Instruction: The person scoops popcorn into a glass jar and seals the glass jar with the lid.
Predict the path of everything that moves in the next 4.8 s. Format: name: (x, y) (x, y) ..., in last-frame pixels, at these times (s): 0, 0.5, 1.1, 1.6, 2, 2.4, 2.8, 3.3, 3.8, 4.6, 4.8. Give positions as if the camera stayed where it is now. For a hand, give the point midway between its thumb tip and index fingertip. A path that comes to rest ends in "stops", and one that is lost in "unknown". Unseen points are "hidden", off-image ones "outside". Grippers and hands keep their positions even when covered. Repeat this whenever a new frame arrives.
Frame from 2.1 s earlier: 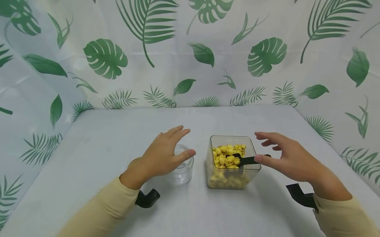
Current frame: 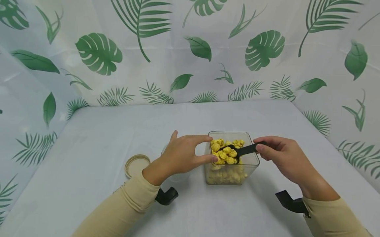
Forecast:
black plastic scoop: (237, 152) (239, 149) (240, 152) (240, 154) (240, 153) (243, 150) (248, 149) (241, 145) (243, 145) (249, 141) (247, 139)
right hand: (261, 145) (265, 143) (263, 148) (264, 150) (264, 150) (268, 147) (272, 146) (266, 142) (267, 142) (275, 138) (273, 136)

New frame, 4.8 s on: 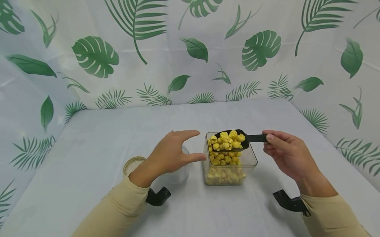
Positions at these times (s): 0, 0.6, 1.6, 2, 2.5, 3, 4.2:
black plastic scoop: (244, 139) (231, 135) (212, 137) (206, 139) (204, 140) (203, 140) (213, 138)
left hand: (209, 145) (187, 149) (185, 153) (186, 153) (186, 153) (186, 153) (186, 149)
right hand: (270, 136) (258, 131) (238, 129) (231, 131) (229, 130) (228, 130) (239, 129)

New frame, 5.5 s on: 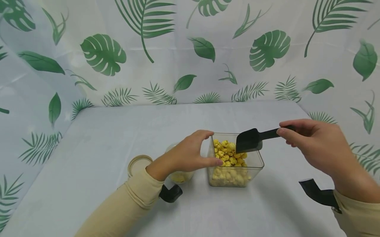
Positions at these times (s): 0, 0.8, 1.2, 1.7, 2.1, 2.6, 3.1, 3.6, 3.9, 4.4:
black plastic scoop: (259, 138) (235, 147) (236, 147) (240, 145) (245, 145) (245, 145) (241, 146) (246, 144) (247, 144) (243, 143)
right hand: (285, 129) (254, 139) (256, 138) (264, 136) (270, 138) (270, 138) (266, 140) (271, 139) (271, 139) (267, 137)

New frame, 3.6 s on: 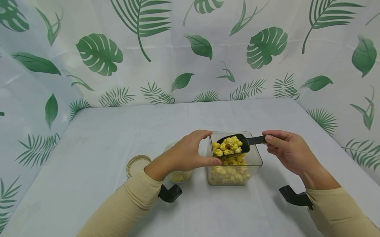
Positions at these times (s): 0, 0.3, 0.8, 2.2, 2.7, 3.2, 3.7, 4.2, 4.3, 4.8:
black plastic scoop: (245, 142) (245, 142) (241, 141) (244, 142) (242, 142) (248, 139) (241, 136) (226, 135) (224, 136) (213, 137)
right hand: (269, 136) (269, 136) (265, 135) (266, 136) (265, 137) (270, 134) (266, 130) (251, 128) (249, 128) (238, 128)

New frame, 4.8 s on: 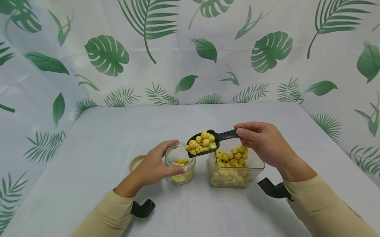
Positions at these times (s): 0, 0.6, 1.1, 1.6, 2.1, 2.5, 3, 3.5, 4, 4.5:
black plastic scoop: (216, 139) (211, 140) (210, 139) (210, 139) (215, 138) (233, 136) (261, 142) (255, 144) (239, 159) (240, 156)
left hand: (188, 154) (188, 155) (188, 155) (187, 155) (188, 153) (197, 144) (218, 144) (226, 146) stops
right hand: (241, 131) (236, 130) (234, 129) (235, 129) (240, 129) (260, 127) (285, 130) (274, 131) (253, 147) (258, 143)

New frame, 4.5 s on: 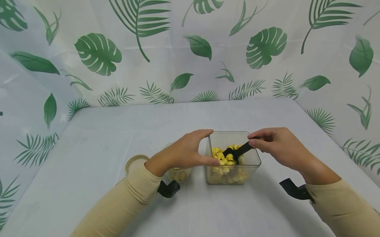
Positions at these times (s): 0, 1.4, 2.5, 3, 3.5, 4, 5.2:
black plastic scoop: (236, 154) (240, 143) (243, 140) (249, 137) (240, 132) (221, 128) (207, 137)
right hand: (254, 140) (264, 135) (265, 134) (271, 132) (265, 126) (246, 121) (232, 126)

